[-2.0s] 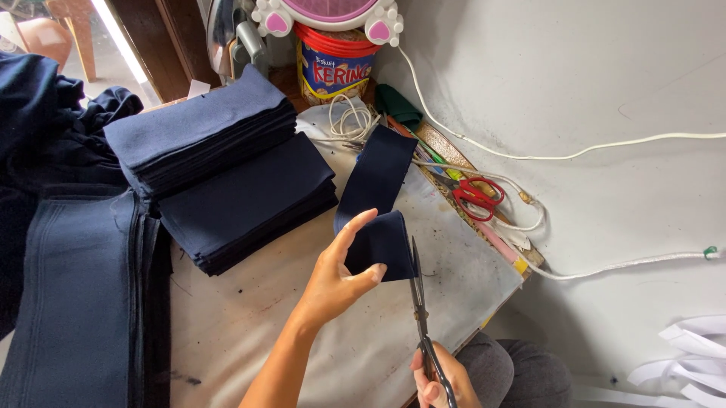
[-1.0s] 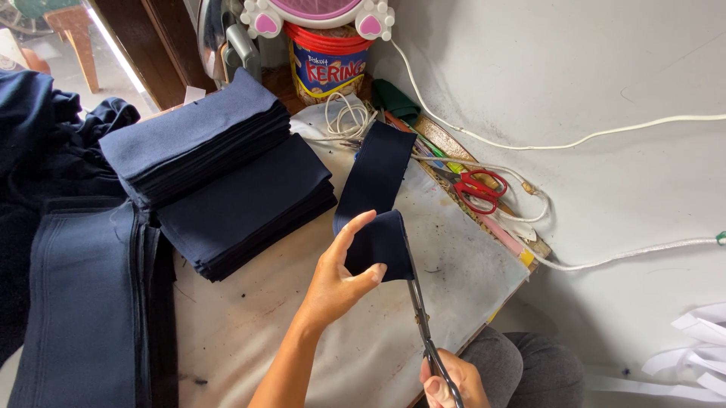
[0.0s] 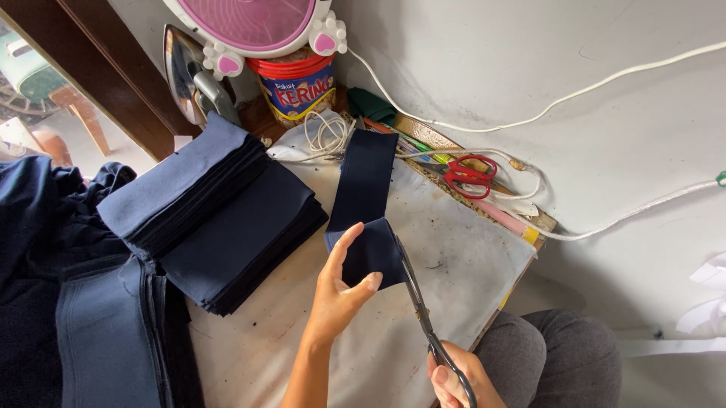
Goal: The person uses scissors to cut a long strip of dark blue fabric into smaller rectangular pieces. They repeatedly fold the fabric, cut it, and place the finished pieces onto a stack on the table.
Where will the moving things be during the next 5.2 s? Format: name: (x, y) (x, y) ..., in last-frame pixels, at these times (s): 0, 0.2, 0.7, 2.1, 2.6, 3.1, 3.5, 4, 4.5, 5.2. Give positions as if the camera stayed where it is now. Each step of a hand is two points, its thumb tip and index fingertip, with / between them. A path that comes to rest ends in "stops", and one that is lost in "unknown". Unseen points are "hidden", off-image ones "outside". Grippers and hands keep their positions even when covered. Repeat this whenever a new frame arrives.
dark blue fabric strip: (363, 211) (364, 212) (364, 214) (371, 219) (374, 222) (372, 220) (387, 232) stops
large black scissors: (423, 315) (421, 315) (419, 315) (426, 317) (428, 316) (426, 317) (435, 326) (432, 323) (433, 313) (431, 314)
left hand: (374, 277)/(364, 227) (375, 279)/(368, 229) (379, 279)/(369, 229) (387, 283)/(374, 231) (392, 286)/(380, 232) (383, 270)/(376, 237) (392, 288)/(383, 235) (390, 282)/(382, 235) (394, 296)/(388, 236) (392, 281)/(383, 236)
right hand: (432, 361)/(431, 377) (430, 362)/(433, 381) (421, 361)/(441, 391) (436, 357)/(428, 374) (429, 356)/(431, 377) stops

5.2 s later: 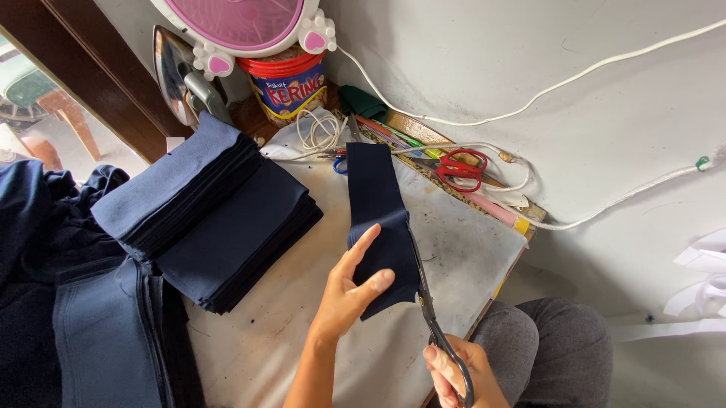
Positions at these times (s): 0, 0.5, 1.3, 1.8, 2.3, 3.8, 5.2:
dark blue fabric strip: (383, 229) (388, 239) (388, 239) (390, 244) (389, 246) (375, 252) (389, 325)
large black scissors: (427, 305) (434, 310) (429, 305) (435, 311) (429, 307) (422, 320) (428, 325)
left hand: (387, 272)/(378, 229) (396, 289)/(383, 228) (391, 281)/(383, 231) (396, 292)/(386, 229) (386, 269)/(382, 234) (366, 262)/(354, 219) (378, 277)/(371, 255)
right hand: (425, 346)/(432, 369) (438, 341)/(430, 362) (433, 346)/(429, 364) (435, 339)/(434, 364) (429, 346)/(434, 369) (444, 372)/(429, 381) (455, 367)/(434, 386)

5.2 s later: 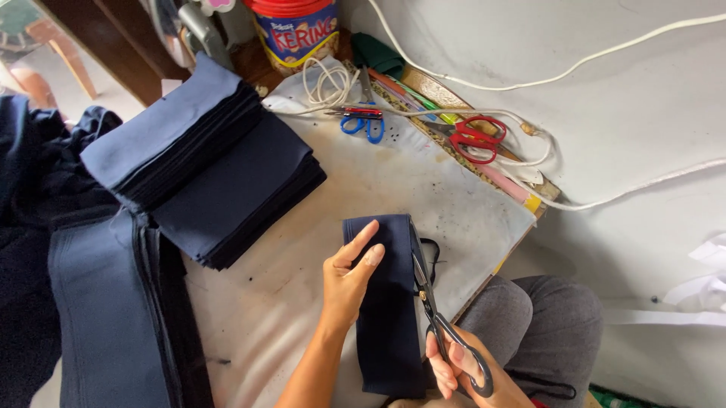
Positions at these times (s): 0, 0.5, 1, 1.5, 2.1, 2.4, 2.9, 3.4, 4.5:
dark blue fabric strip: (388, 297) (390, 290) (391, 292) (388, 293) (394, 293) (397, 300) (396, 296) (393, 293) (402, 290)
left hand: (380, 249)/(375, 226) (392, 255)/(369, 210) (393, 260)/(373, 208) (390, 259)/(370, 207) (397, 265)/(376, 207) (405, 270)/(381, 208) (400, 268)/(377, 207) (381, 251)/(377, 214) (395, 265)/(386, 212)
right hand: (452, 344)/(428, 358) (440, 339)/(424, 344) (433, 340)/(433, 351) (427, 340)/(440, 357) (440, 341)/(431, 350) (441, 336)/(436, 350) (429, 330)/(445, 354) (443, 344)/(433, 355) (437, 340)/(435, 352)

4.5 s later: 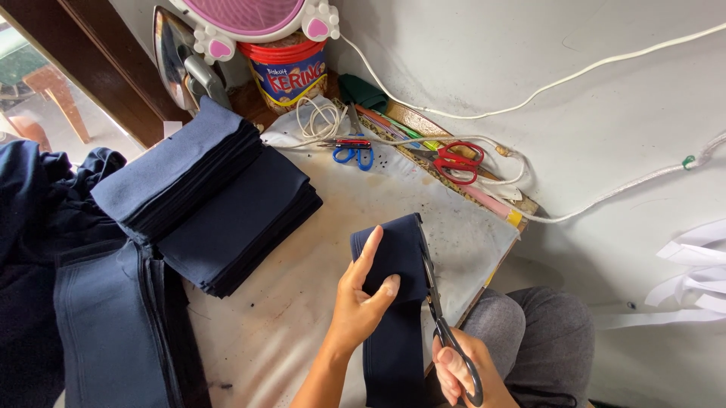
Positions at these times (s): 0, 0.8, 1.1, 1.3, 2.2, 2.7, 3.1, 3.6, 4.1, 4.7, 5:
dark blue fabric strip: (399, 303) (393, 303) (398, 303) (389, 296) (388, 294) (393, 295) (395, 298) (376, 302) (395, 320) (383, 310) (384, 309)
large black scissors: (434, 304) (430, 306) (435, 306) (435, 309) (425, 209) (425, 209) (425, 209) (425, 209) (425, 209) (427, 212) (453, 228)
left hand: (392, 279)/(380, 230) (383, 270)/(380, 237) (390, 280)/(375, 229) (371, 269)/(351, 223) (372, 276)/(361, 226) (378, 279)/(370, 228) (383, 281)/(373, 227) (351, 263)/(335, 219) (356, 259)/(356, 232) (383, 263)/(357, 223) (382, 263)/(352, 221)
right hand: (436, 349)/(436, 364) (429, 350)/(439, 367) (448, 353)/(433, 364) (457, 357)/(440, 368) (404, 244)/(398, 236) (419, 235)/(413, 238) (425, 225)/(419, 228) (406, 305)/(407, 314) (430, 320)/(447, 336) (442, 263)/(456, 234) (469, 250)/(464, 246)

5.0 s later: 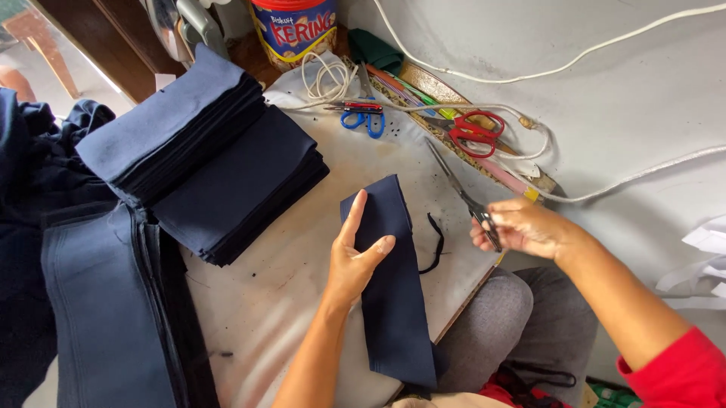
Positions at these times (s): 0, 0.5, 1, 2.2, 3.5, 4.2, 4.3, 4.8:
dark blue fabric strip: (392, 286) (392, 276) (402, 280) (404, 275) (412, 272) (418, 261) stops
large black scissors: (471, 204) (442, 300) (446, 289) (443, 277) (450, 279) (459, 266) (460, 258) (458, 257)
left hand: (392, 238)/(361, 191) (383, 232)/(361, 193) (408, 247)/(379, 199) (410, 251)/(381, 197) (421, 261)/(396, 201) (427, 270)/(410, 207) stops
right hand: (482, 227)/(475, 222) (458, 347)/(452, 358) (468, 347)/(446, 346) (452, 331)/(444, 342) (444, 314)/(444, 333) (454, 302)/(444, 323) (455, 297)/(443, 316) (455, 300)/(443, 315)

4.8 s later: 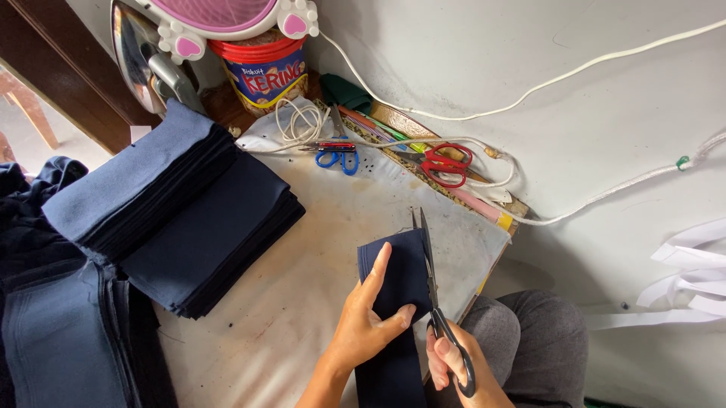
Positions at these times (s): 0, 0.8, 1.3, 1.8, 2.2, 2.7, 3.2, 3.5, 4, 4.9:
dark blue fabric strip: (397, 299) (385, 321) (349, 314) (354, 314) (361, 312) (384, 273) (376, 278) (387, 297) (391, 314) (390, 319)
large black scissors: (433, 295) (442, 262) (428, 188) stops
thin dark blue fabric trimming: (414, 262) (414, 262) (389, 278) (582, 260) hidden hidden hidden hidden hidden hidden
left hand: (405, 311)/(386, 246) (388, 295)/(363, 240) (335, 266)/(298, 226) (335, 262)/(310, 224) (343, 264)/(321, 226) (369, 274)/(356, 239) (383, 287)/(375, 252) (382, 298)/(385, 268) (385, 278)/(362, 240) (375, 285)/(391, 261)
right hand: (436, 338)/(427, 354) (429, 289)/(435, 301) (419, 271)/(404, 256) (598, 276)/(609, 270) (403, 384)/(420, 384) (431, 291)/(426, 257) (403, 265)/(394, 240) (429, 276)/(430, 268) (417, 297)/(415, 304) (404, 270)/(409, 270)

